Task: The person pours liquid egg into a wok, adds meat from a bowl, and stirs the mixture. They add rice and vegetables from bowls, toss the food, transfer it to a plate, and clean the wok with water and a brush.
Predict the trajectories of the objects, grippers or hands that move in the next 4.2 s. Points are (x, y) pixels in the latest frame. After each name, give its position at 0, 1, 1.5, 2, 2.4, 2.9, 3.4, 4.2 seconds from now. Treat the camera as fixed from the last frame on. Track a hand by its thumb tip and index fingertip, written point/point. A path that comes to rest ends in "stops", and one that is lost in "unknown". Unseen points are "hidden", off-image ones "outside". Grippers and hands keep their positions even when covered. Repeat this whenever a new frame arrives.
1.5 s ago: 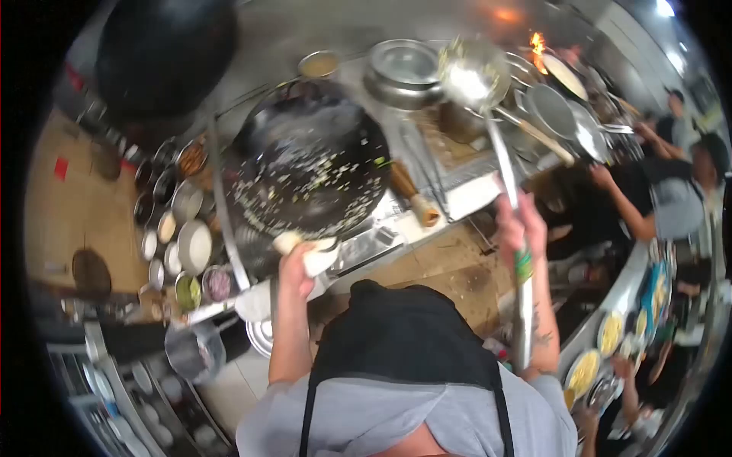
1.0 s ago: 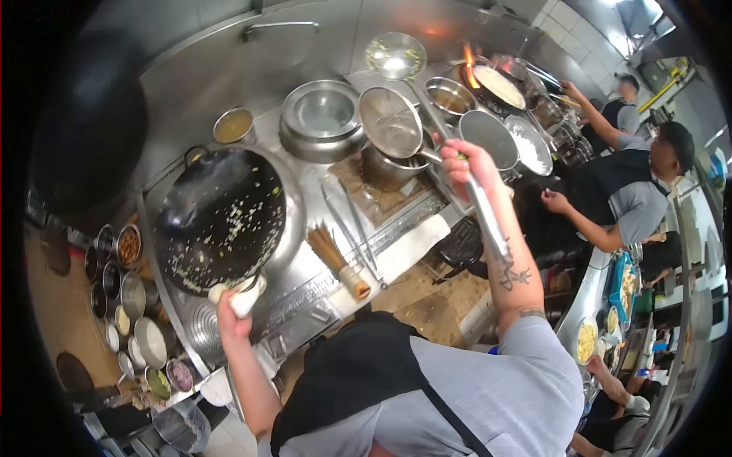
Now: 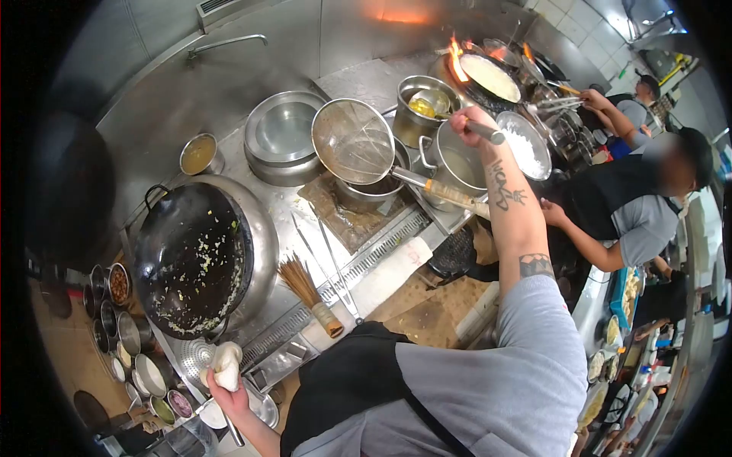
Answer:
long steel ladle: (451, 115) (233, 323) (205, 325) (192, 307) (221, 326) (457, 406) outside outside
stained white cloth: (225, 364) (248, 378) (252, 386) (279, 352) (263, 369) (269, 373) stops
left hand: (207, 369)/(213, 359) (231, 397)/(226, 381) (239, 406)/(227, 389) (268, 380)/(244, 361) (260, 402)/(238, 388) (370, 417)/(369, 412) (514, 393)/(511, 393) (567, 396)/(564, 395)
right hand: (456, 115)/(459, 117) (275, 345)/(264, 337) (226, 344)/(224, 339) (241, 351)/(226, 324) (257, 363)/(249, 346) (450, 440)/(445, 429) outside outside

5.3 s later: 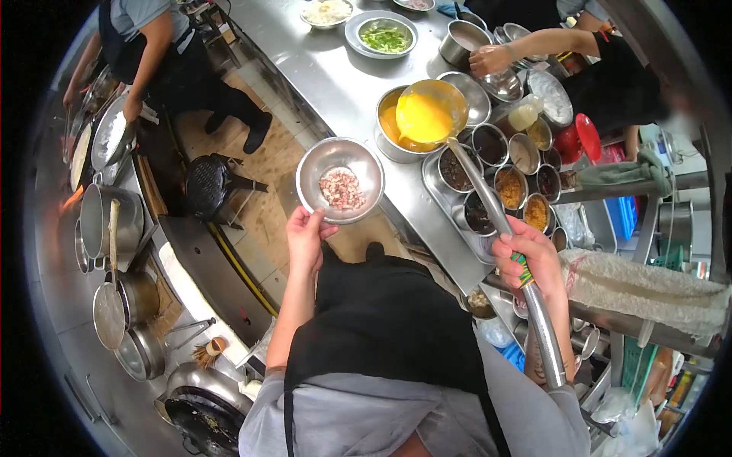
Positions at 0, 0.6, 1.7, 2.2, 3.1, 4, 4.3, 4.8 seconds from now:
long steel ladle: (489, 200) (498, 201) (207, 414) (204, 450) (212, 433) (212, 434) (205, 431) (210, 440)
shallow steel meat bowl: (340, 181) (345, 187) (210, 373) outside outside (302, 444) stops
left hand: (319, 208)/(319, 211) (328, 210)/(329, 213) (232, 373)/(234, 371) outside outside (329, 438)/(326, 431) (387, 350)/(389, 343) (323, 421)/(326, 418)
right hand: (508, 235)/(499, 224) (527, 240)/(509, 225) (246, 440)/(231, 416) (199, 444)/(201, 444) (228, 424)/(216, 421) (209, 418)/(204, 414) (205, 416)/(201, 413) (209, 419)/(207, 419)

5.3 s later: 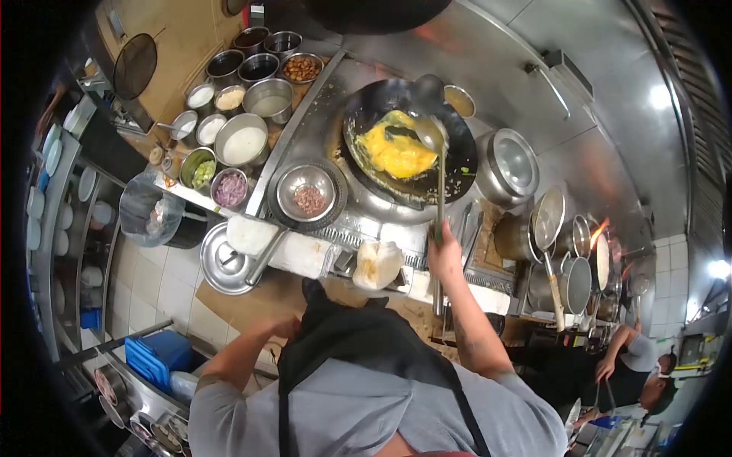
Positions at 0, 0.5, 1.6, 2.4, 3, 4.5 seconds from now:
long steel ladle: (441, 194) (456, 201) (442, 205) (437, 192) (442, 200) (442, 227)
shallow steel meat bowl: (305, 193) (305, 193) (305, 193) (305, 193) (306, 192) (426, 102)
left hand: (295, 338)/(298, 334) (302, 359)/(302, 356) (426, 323)/(427, 318) (336, 250)/(335, 250) (294, 215)/(296, 217) (419, 133)/(417, 113)
right hand: (435, 242)/(446, 217) (449, 245)/(459, 224) (456, 249)/(456, 228) (449, 244)/(450, 225) (472, 259)/(471, 235) (434, 269)/(443, 258)

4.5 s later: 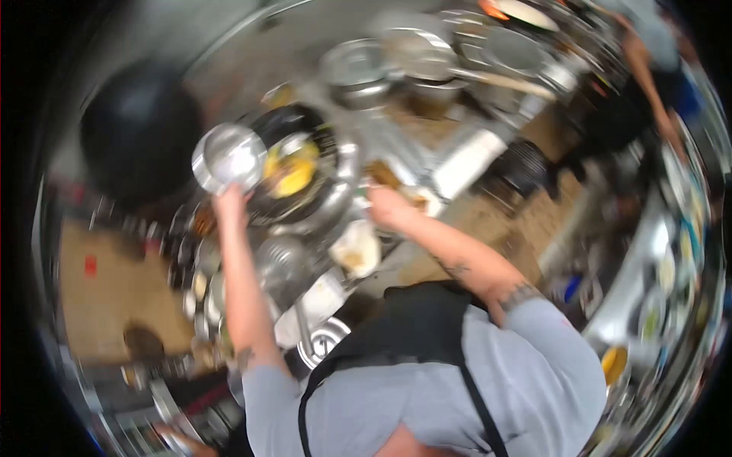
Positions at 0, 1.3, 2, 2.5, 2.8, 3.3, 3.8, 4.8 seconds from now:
long steel ladle: (337, 185) hidden (325, 172) (311, 160) (329, 165) (331, 146) (318, 151) (318, 164)
stained white cloth: (356, 248) (356, 248) (364, 249) (372, 241) (378, 244) (344, 261) (327, 279) (333, 267)
left hand: (237, 183)/(228, 176) (567, 281)/(566, 274) (359, 268)/(342, 264) (360, 257)/(338, 257) (369, 255)/(350, 253) (325, 276)/(329, 248) (306, 301)/(314, 266) (322, 272)/(321, 258)
right hand: (373, 210)/(370, 196) (646, 279)/(638, 278) (356, 196)/(349, 175) (338, 177)/(335, 166) (355, 174)/(347, 166) (354, 164)/(347, 154) (344, 174)/(341, 164) (362, 173)/(356, 160)

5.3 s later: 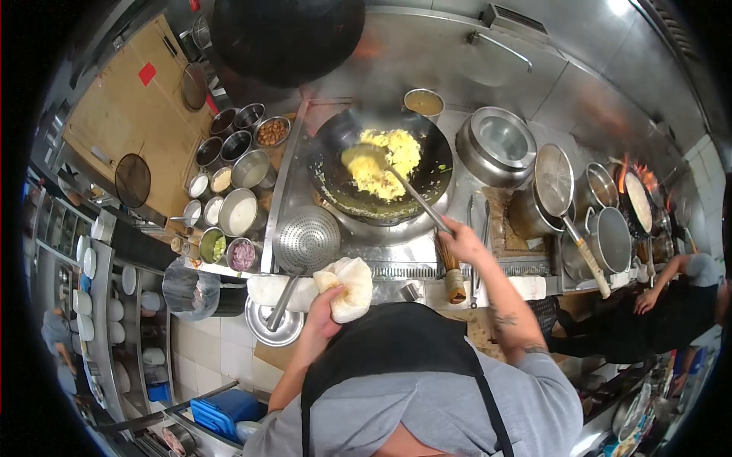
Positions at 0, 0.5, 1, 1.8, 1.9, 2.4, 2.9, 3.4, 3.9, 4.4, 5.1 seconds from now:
black wok: (381, 162) (381, 162) (381, 162) (380, 163) (380, 164) (380, 185) (382, 185) (381, 182) (381, 201) (364, 199) (367, 194)
long steel ladle: (416, 197) (424, 197) (445, 184) (435, 184) (436, 189) (446, 242) (425, 201) (416, 133) (359, 148) (293, 146) (377, 127)
stained white cloth: (347, 287) (352, 284) (343, 291) (374, 234) (378, 229) (374, 261) (382, 272) (369, 263) (343, 302) (323, 317) (339, 295)
left hand: (340, 289)/(346, 278) (351, 288)/(355, 273) (345, 297)/(347, 278) (366, 217)/(376, 220) (377, 212)/(383, 214) (380, 249)/(385, 249) (386, 260)/(387, 255) (374, 254)/(379, 250) (340, 290)/(352, 284) (315, 309)/(334, 302) (333, 289)/(348, 282)
right hand: (444, 233)/(445, 217) (434, 226)/(438, 213) (453, 227)/(460, 209) (448, 249)/(456, 228) (449, 261)/(457, 238) (504, 296)/(503, 274) (455, 257)/(457, 235) (451, 193)/(449, 162) (420, 181)/(407, 147) (327, 164)/(321, 132) (433, 181)/(424, 145)

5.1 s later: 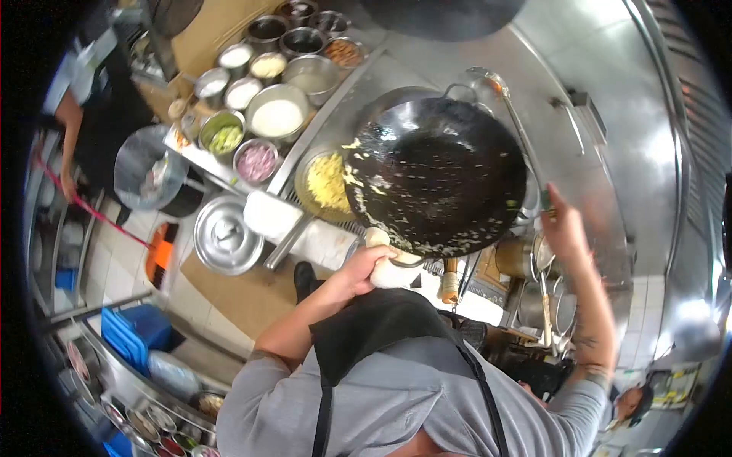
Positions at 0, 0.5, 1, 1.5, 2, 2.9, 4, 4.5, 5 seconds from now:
black wok: (435, 175) (444, 151) stops
long steel ladle: (527, 149) (502, 195) (484, 212) (485, 212) (466, 203) (488, 220) (498, 211) (481, 207) (494, 200)
stained white cloth: (392, 263) (422, 205) (429, 210) (397, 256) stops
perforated steel skimmer: (329, 183) (329, 183) (329, 183) (329, 183) (333, 182) (337, 173) (439, 101) (337, 168) (363, 176)
left hand: (392, 255)/(406, 253) (430, 194)/(430, 196) (438, 201)/(435, 202) (400, 265)/(389, 229) (298, 244)/(286, 232) (332, 258)/(332, 246) (401, 193)/(398, 167) (316, 247)/(316, 232) (355, 231)/(354, 214)
right hand: (548, 216)/(552, 187) (493, 249)/(502, 233) (503, 267)/(503, 248) (476, 263)/(485, 249) (473, 264)/(478, 248) (482, 269)/(487, 252) (484, 269)/(494, 251) (467, 250)/(477, 235) (475, 247)/(486, 234)

